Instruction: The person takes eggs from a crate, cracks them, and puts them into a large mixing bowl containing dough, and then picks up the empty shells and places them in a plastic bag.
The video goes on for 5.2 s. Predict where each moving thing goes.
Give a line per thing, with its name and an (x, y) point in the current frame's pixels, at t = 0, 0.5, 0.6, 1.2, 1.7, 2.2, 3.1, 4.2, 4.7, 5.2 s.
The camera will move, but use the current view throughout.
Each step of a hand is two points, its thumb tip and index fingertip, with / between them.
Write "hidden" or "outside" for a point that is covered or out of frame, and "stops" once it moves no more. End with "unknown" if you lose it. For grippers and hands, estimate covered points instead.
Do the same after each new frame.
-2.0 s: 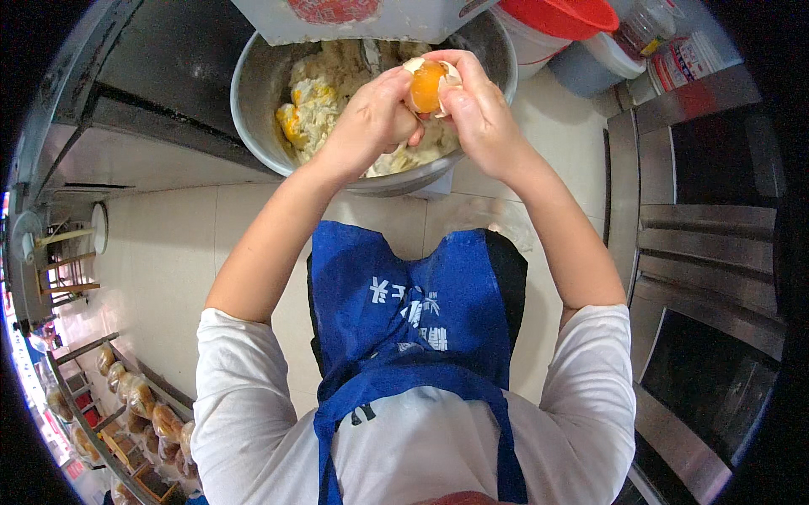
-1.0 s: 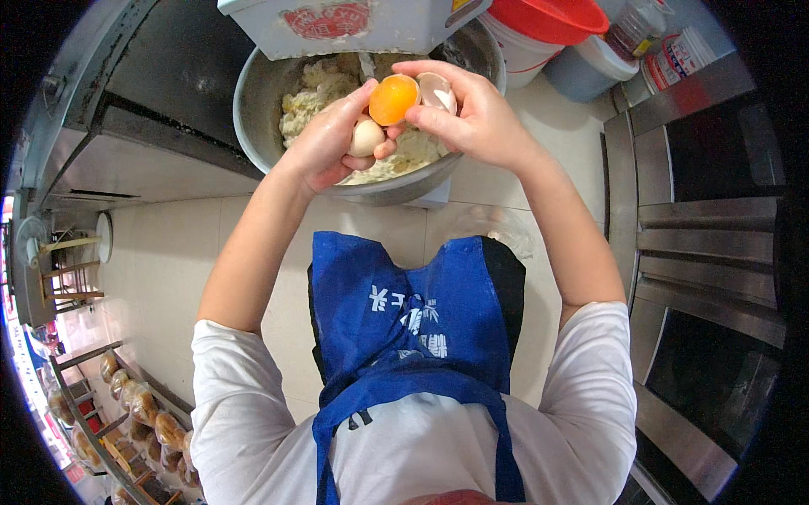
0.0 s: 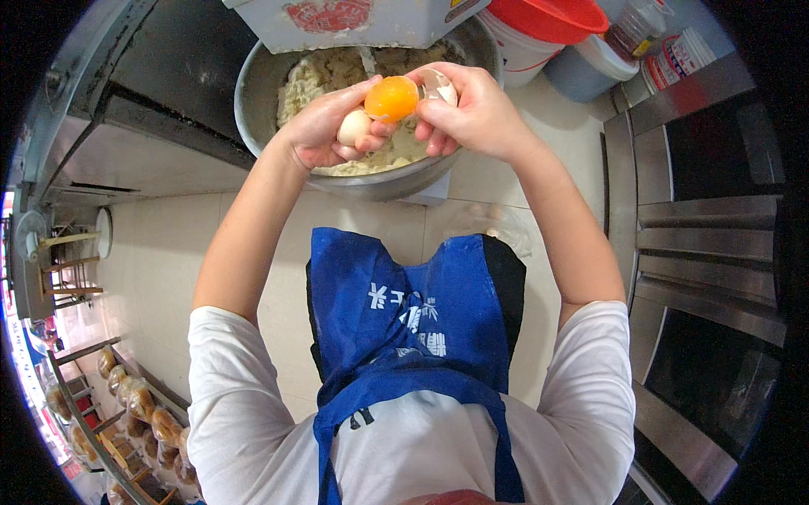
cracked egg with shell halves: (410, 95) (410, 93) (412, 93) (420, 82) (414, 100) (408, 99) (427, 81) (413, 78) (413, 57) (589, 114)
beige egg: (354, 126) (356, 125) (357, 125) (368, 119) (354, 124) (347, 121) hidden (334, 100) (433, 112) (526, 138)
left hand: (372, 74)/(400, 104) (374, 74)/(399, 102) (376, 75)/(402, 99) (379, 68)/(399, 99) (380, 76)/(399, 102) (379, 77)/(396, 96) (402, 87)/(410, 83) (372, 75)/(393, 66) (385, 60)/(391, 60) (539, 103)/(554, 111)
right hand: (422, 108)/(405, 91) (425, 98)/(404, 86) (427, 99)/(408, 86) (429, 94)/(411, 75) (429, 116)/(402, 83) (425, 112)/(394, 84) (443, 90)/(419, 68) (427, 80)/(397, 60) (413, 63)/(396, 49) (586, 114)/(575, 103)

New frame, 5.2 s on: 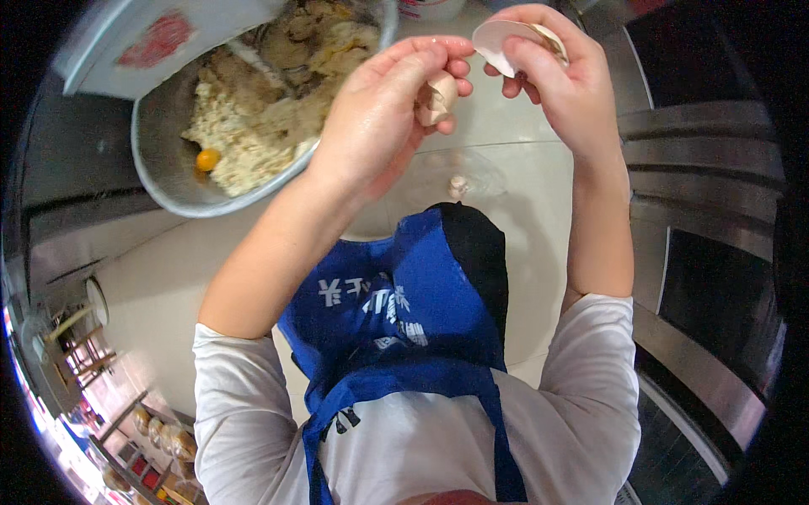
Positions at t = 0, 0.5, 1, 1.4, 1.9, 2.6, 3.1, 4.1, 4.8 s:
cracked egg with shell halves: (516, 45) (470, 175) (449, 183) (448, 182) (450, 184) stops
beige egg: (436, 98) (450, 187) hidden hidden hidden (435, 198) (435, 198) hidden hidden
cream-white egg: hidden (448, 157) (448, 157) (448, 157) (437, 159) (421, 163) (440, 160) (373, 64) (333, 116)
left hand: (432, 54)/(461, 56) (451, 173)/(466, 171) (422, 188)/(421, 180) (414, 189)/(408, 169) (415, 186)/(405, 174) (417, 189)/(404, 175) (422, 190)/(405, 182) (372, 241)/(376, 206) (256, 185)/(244, 139)
right hand: (506, 49)/(488, 37) (465, 181)/(463, 165) (446, 192)/(449, 178) (438, 191)/(446, 177) (428, 176)/(426, 163) (422, 168)/(422, 157) (442, 166)/(440, 153) (372, 93)/(363, 54) (327, 148)/(314, 108)

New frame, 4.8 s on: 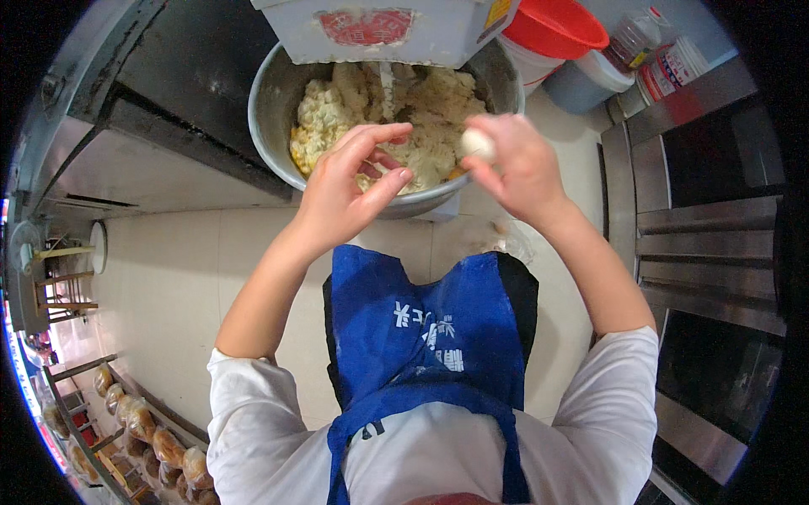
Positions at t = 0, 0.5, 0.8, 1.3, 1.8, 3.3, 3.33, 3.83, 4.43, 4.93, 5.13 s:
cream-white egg: (477, 145) (416, 125) (411, 130) (407, 118) (403, 118) (463, 164) (465, 157) (431, 115) (420, 126) (407, 123) (415, 119)
left hand: (403, 174)/(407, 131) (420, 150)/(410, 108) (424, 148)/(395, 108) (383, 112)/(413, 112) (368, 116)/(405, 119) (421, 150)/(419, 120) (422, 152)/(420, 122) (423, 132)/(431, 111) (415, 127)/(416, 117) (379, 104)/(408, 121) (383, 100)/(409, 117)
right hand: (463, 169)/(469, 133) (432, 132)/(424, 104) (421, 141)/(413, 104) (408, 127)/(407, 93) (386, 134)/(403, 98) (469, 170)/(462, 137) (467, 171)/(461, 138) (438, 129)/(444, 91) (418, 122)/(429, 107) (403, 123)/(416, 110) (407, 114)/(418, 104)

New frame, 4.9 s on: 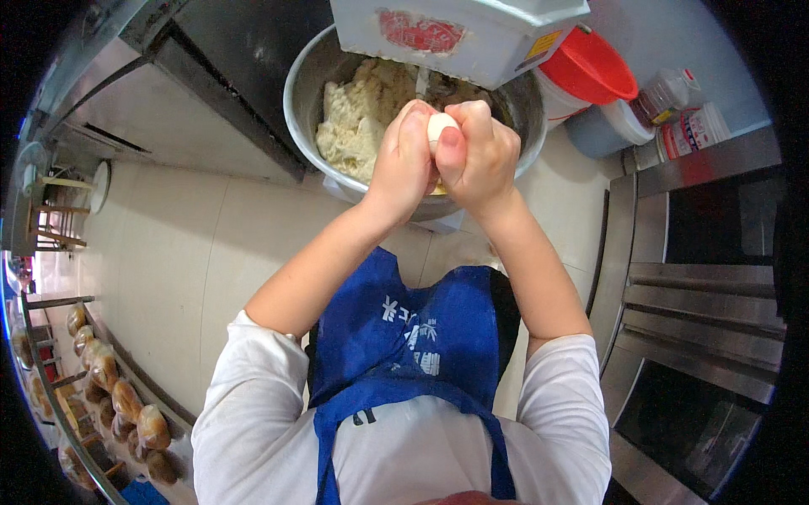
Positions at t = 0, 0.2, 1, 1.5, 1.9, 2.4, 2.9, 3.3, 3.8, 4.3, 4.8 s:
cream-white egg: (441, 129) (448, 127) (464, 106) (464, 133) (460, 138) (448, 122) outside hidden hidden hidden hidden
left hand: (418, 106)/(440, 128) (423, 103)/(442, 124) (463, 128)/(457, 97) (459, 155)/(461, 109) (466, 156)/(451, 121) (460, 120)/(440, 124) outside/(388, 15) unknown
right hand: (439, 127)/(451, 119) (444, 120)/(454, 114) (493, 116)/(489, 91) (472, 156)/(475, 111) (462, 157)/(468, 119) (451, 134)/(459, 111) (427, 0)/(414, 4) unknown

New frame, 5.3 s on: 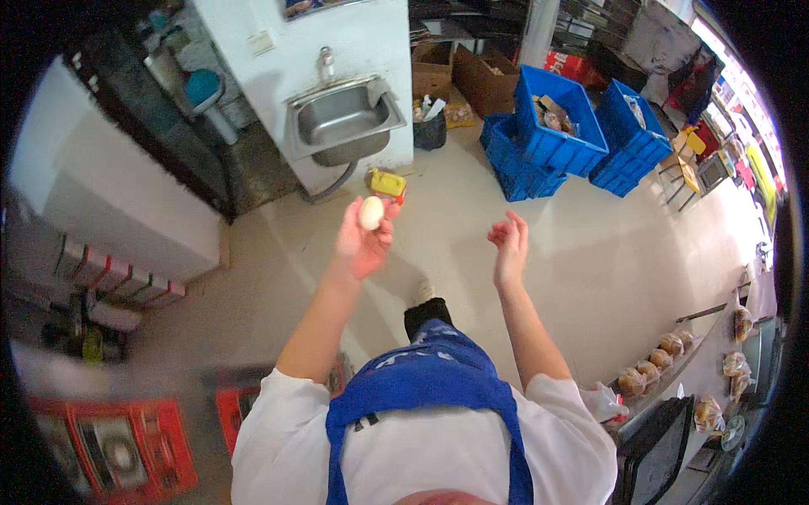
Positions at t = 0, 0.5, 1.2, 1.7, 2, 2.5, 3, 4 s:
cream-white egg: (370, 212) (332, 123) hidden hidden hidden hidden (335, 114) (338, 117)
white tap handle with red cap: (326, 59) (336, 67) (335, 73) (338, 84) (338, 84) (333, 65) (330, 58) (330, 58)
left hand: (358, 200)/(383, 201) (326, 117)/(333, 114) (347, 108)/(348, 110) (341, 110)/(347, 110) (342, 110)/(350, 113) (343, 103)/(345, 106) (333, 109)/(338, 115) (337, 117)/(342, 122)
right hand: (512, 222)/(507, 213) (332, 72)/(343, 57) (333, 72)/(334, 63) (334, 104)/(333, 106) (335, 106)/(337, 107) (336, 76)/(343, 77) (336, 104)/(345, 107) (338, 112)/(346, 116)

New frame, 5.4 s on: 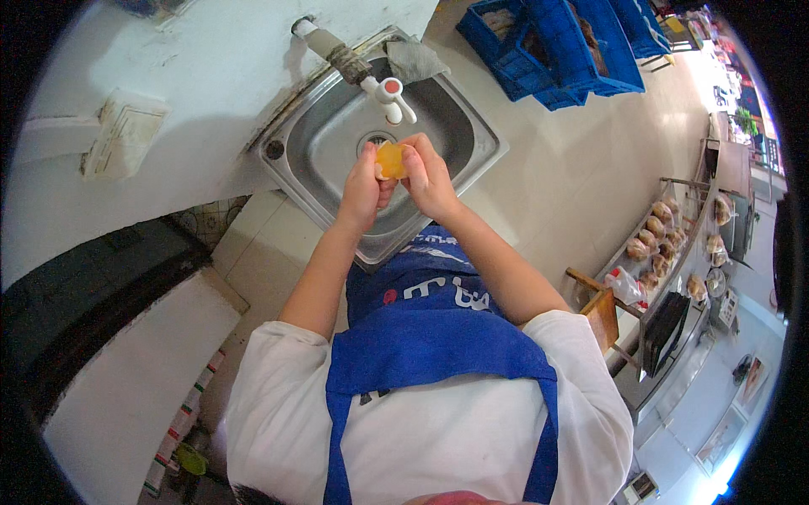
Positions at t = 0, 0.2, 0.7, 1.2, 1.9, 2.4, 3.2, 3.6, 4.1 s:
cream-white egg: (389, 160) (388, 163) (361, 161) (368, 177) (433, 96) (432, 117) (552, 100) (612, 141) (606, 351)
left hand: (367, 143)/(393, 163) (366, 145)/(390, 167) (347, 151)/(370, 160) (352, 172)/(370, 166) (427, 97)/(417, 90) (419, 120)/(412, 109) outside (567, 83)/(573, 94) (601, 341)/(598, 353)
right hand: (408, 147)/(398, 152) (422, 143)/(399, 155) (413, 146)/(410, 143) (464, 11)/(452, 16) (445, 88)/(426, 81) (442, 108)/(421, 107) (559, 93)/(543, 86) (617, 140)/(610, 130) (606, 351)/(609, 347)

